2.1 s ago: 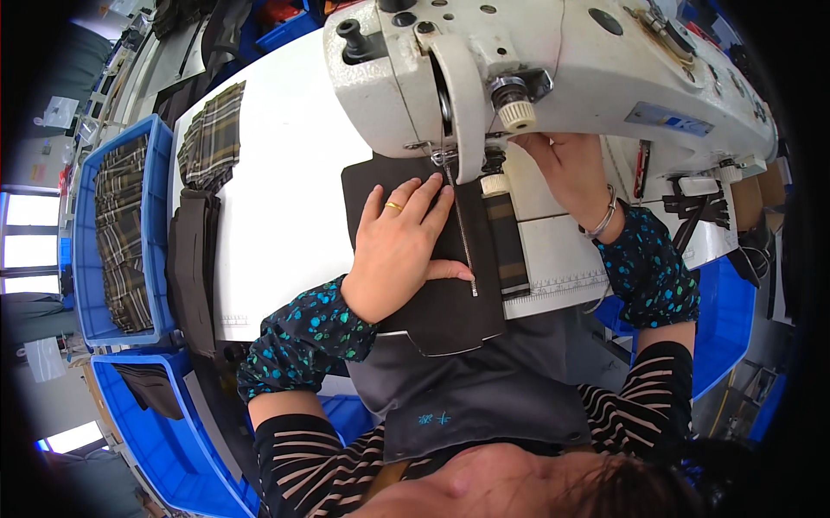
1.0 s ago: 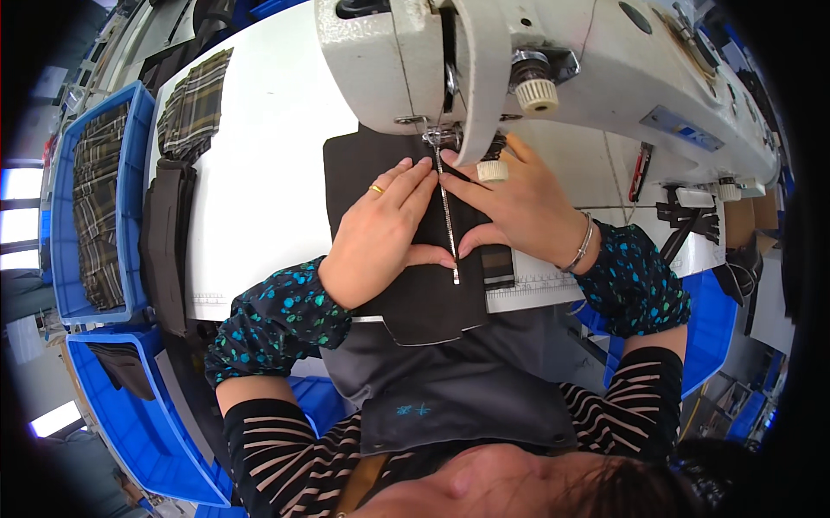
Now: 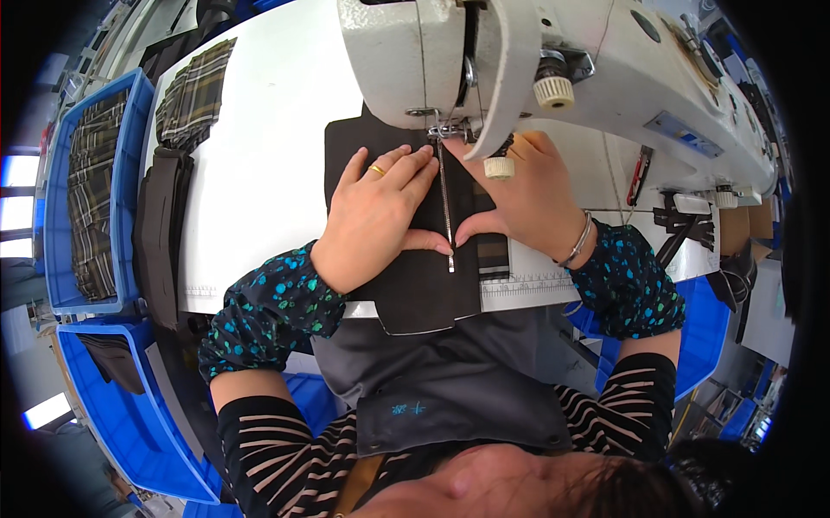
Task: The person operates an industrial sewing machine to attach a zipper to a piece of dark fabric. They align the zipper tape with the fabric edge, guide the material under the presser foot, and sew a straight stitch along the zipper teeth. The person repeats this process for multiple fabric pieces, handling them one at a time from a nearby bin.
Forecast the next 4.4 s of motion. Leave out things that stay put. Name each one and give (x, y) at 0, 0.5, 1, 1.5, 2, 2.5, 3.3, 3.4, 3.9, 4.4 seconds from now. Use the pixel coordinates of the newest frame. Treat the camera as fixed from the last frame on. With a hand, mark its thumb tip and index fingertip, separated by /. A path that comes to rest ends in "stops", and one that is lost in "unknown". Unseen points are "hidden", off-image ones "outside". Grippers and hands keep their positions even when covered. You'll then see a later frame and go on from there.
dark fabric panel with zipper: (411, 214) (411, 203) (413, 178) (412, 165) (413, 159) (408, 153) (407, 140) (404, 139) (399, 134) (393, 124)
right hand: (465, 237)/(462, 163) (465, 262)/(453, 179) (464, 243)/(464, 182) (463, 238)/(456, 168) (465, 233)/(454, 163) (464, 262)/(452, 200) (465, 227)/(458, 185) (463, 228)/(457, 184) (465, 223)/(456, 175) (481, 183)/(469, 162)

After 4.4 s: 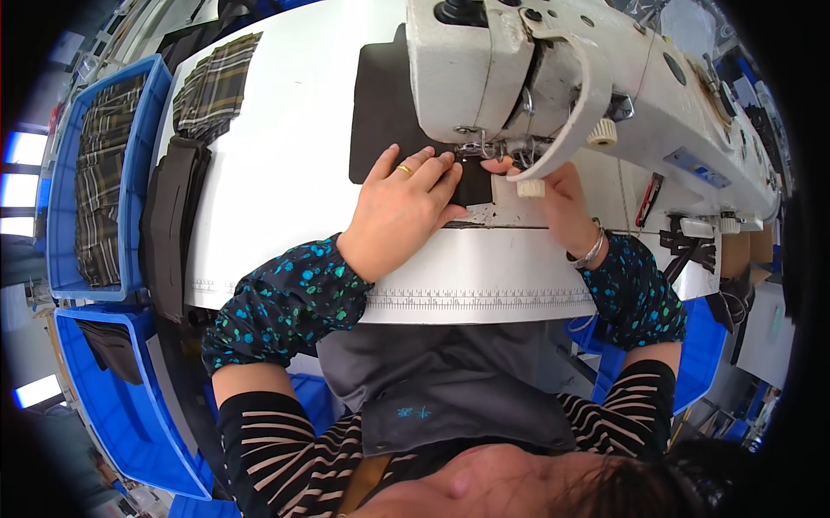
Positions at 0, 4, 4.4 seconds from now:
dark fabric panel with zipper: (415, 132) (519, 165) (520, 167)
left hand: (458, 212)/(455, 173) (459, 234)/(461, 197) (464, 226)/(469, 196)
right hand: (497, 196)/(487, 174) (760, 218)/(766, 212) unknown

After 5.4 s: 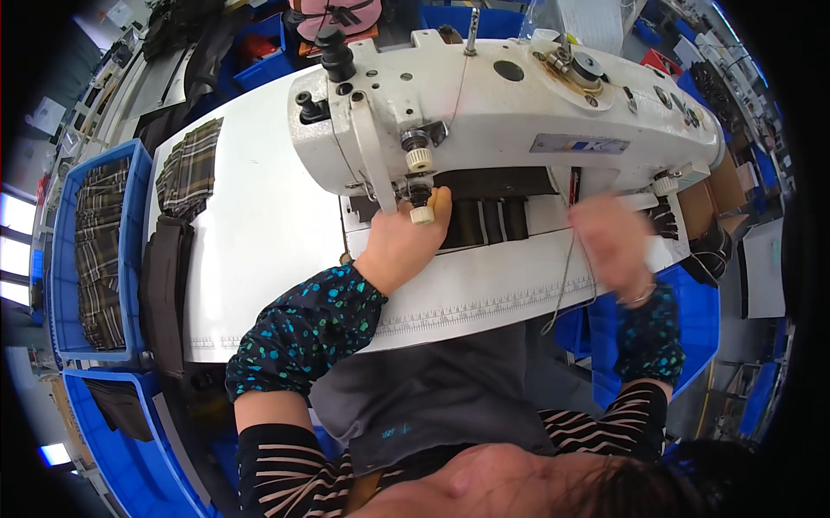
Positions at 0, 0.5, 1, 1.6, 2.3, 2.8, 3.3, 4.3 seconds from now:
dark fabric panel with zipper: (467, 189) (453, 181) (452, 185) (459, 185) (462, 184) (448, 189) (437, 191) (436, 182)
left hand: (420, 218)/(433, 192) (422, 221)/(442, 183) (414, 240)/(435, 208) (389, 231)/(404, 208) (385, 245)/(383, 231) (361, 209)/(357, 195) (365, 201)/(369, 188) (393, 158)/(408, 137)
right hand: (590, 223)/(588, 210) (444, 225)/(443, 187) (470, 244)/(458, 219) (442, 245)/(435, 220) (433, 230)/(437, 215) (434, 221)/(439, 213) (466, 203)/(436, 195) (457, 199)/(440, 191)

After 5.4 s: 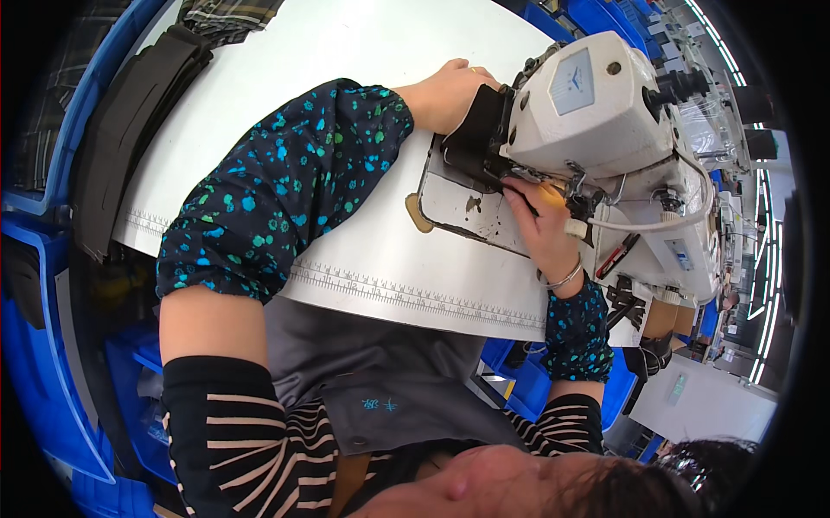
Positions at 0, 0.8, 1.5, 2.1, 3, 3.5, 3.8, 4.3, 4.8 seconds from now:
dark fabric panel with zipper: (508, 171) (508, 182) (516, 192) (518, 192) (510, 192) (516, 193) stops
left hand: (472, 121)/(495, 106) (444, 201)/(473, 177) (449, 202)/(473, 182) (452, 206)/(474, 185) (438, 202)/(459, 179) (437, 196)/(456, 178) (426, 198)/(446, 179) (426, 191)/(449, 175) (433, 191)/(454, 175)
right hand: (505, 199)/(503, 179) (504, 239)/(518, 203) (703, 303)/(701, 295) (715, 299)/(708, 291) (661, 291)/(660, 274) (473, 224)/(475, 205) (475, 215)/(479, 196) stops

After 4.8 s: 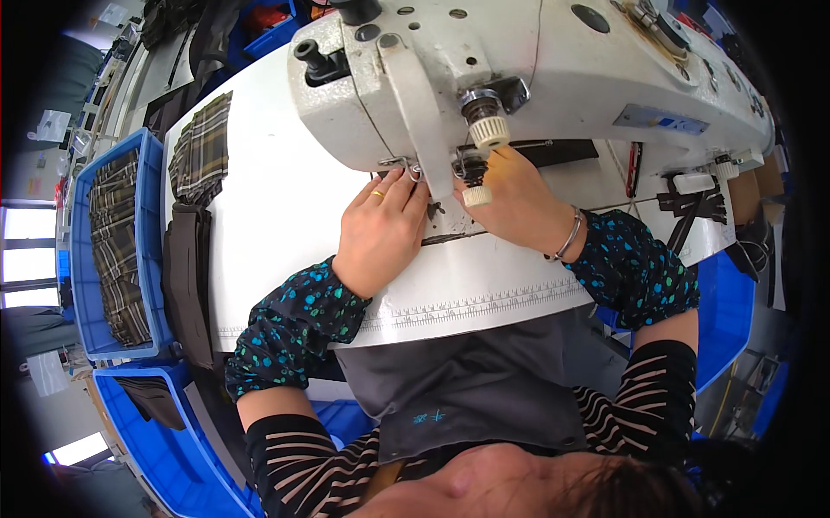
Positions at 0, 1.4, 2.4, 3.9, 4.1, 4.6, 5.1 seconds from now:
dark fabric panel with zipper: (493, 155) (491, 244) (493, 241) (471, 207) (469, 206) (474, 217) (479, 201)
left hand: (416, 204)/(424, 181) (438, 245)/(420, 189) (440, 244)/(431, 186) (433, 284)/(435, 273) (422, 281)/(428, 270) (440, 301)/(442, 292) (436, 298)/(431, 288)
right hand: (469, 198)/(465, 182) (461, 256)/(456, 205) (468, 268)/(465, 202) (473, 284)/(451, 259) (465, 281)/(446, 255) (567, 199)/(563, 157) (522, 283)/(509, 259)

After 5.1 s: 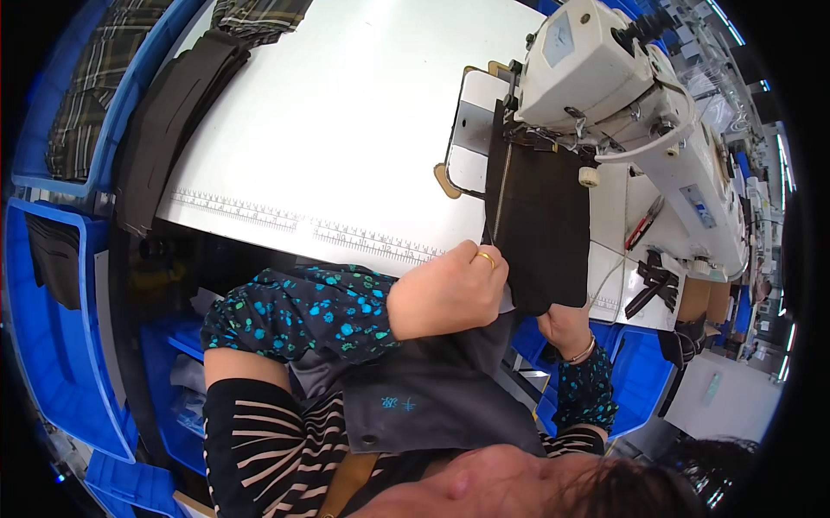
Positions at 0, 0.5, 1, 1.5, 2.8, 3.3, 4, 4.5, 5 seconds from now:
dark fabric panel with zipper: (537, 214) (532, 217) (532, 219) (530, 220) (536, 188) (539, 166) stops
left hand: (474, 285)/(471, 274) (447, 306)/(455, 284) (460, 248)/(476, 213) (463, 265)/(494, 203) (479, 241)/(493, 196) (491, 200)/(499, 162) (492, 203)/(501, 170) (493, 188)/(500, 157) (496, 185)/(503, 156)
right hand: (530, 299)/(529, 274) (580, 302)/(581, 302) (481, 302)/(488, 265) (484, 288)/(506, 223) (488, 268)/(510, 209) (495, 227)/(514, 176) (505, 209)/(512, 174) (510, 197)/(517, 163) (510, 197)/(516, 162)

